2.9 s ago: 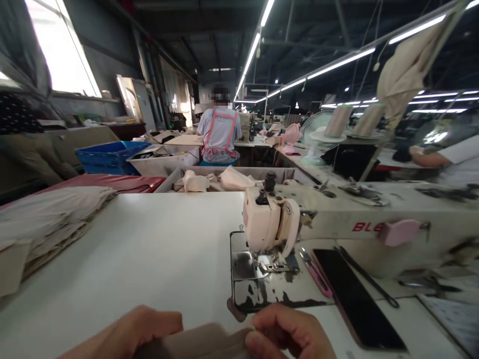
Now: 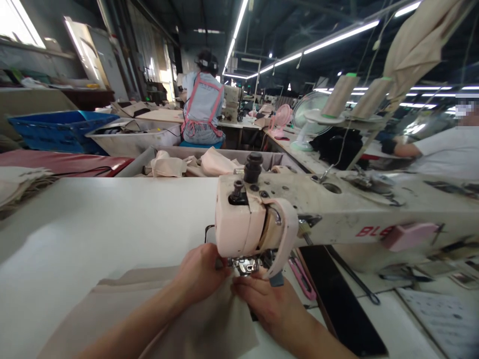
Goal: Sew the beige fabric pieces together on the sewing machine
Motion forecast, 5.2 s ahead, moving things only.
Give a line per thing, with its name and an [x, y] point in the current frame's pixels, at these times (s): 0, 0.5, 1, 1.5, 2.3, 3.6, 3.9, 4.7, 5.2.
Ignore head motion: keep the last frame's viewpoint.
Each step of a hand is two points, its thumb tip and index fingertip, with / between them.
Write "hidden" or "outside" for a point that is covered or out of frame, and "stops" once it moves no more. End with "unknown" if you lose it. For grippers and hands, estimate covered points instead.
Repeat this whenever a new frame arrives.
beige fabric pieces: [153, 311] [155, 308] [155, 311] [148, 326] [153, 335] [152, 341] [143, 324] [152, 274] [151, 271]
right hand: [245, 291]/[231, 292] [243, 283]/[233, 288] [243, 285]/[233, 294] [249, 341]/[240, 303] [245, 335]/[232, 335] [258, 347]/[248, 311] [248, 339]/[235, 345] [249, 308]/[232, 283] [250, 310]/[233, 284]

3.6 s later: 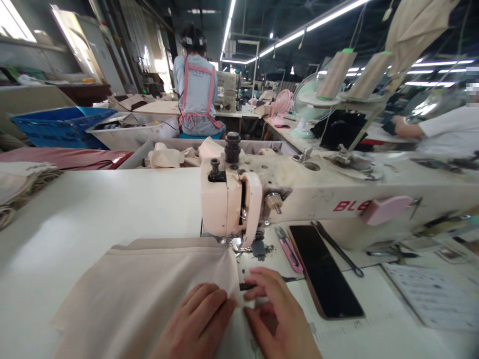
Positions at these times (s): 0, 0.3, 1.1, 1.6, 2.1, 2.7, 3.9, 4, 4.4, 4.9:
beige fabric pieces: [148, 299] [143, 290] [151, 252] [150, 249] [154, 312] [159, 307] [170, 301] [170, 301] [176, 305] [182, 302]
left hand: [231, 321]/[239, 308] [221, 281]/[229, 273] [214, 231]/[218, 233] [211, 225]/[214, 232] [194, 270]/[198, 241] [223, 308]/[222, 290] [231, 302]/[247, 282] [232, 302]/[248, 286] [222, 258]/[229, 262] [228, 261]/[224, 265]
right hand: [245, 309]/[238, 282] [235, 302]/[224, 308] [239, 280]/[224, 260] [240, 281]/[225, 261] [244, 312]/[233, 283] [221, 300]/[218, 281] [227, 282]/[225, 285] [230, 280]/[228, 286] [227, 266]/[223, 275] [227, 270]/[225, 270]

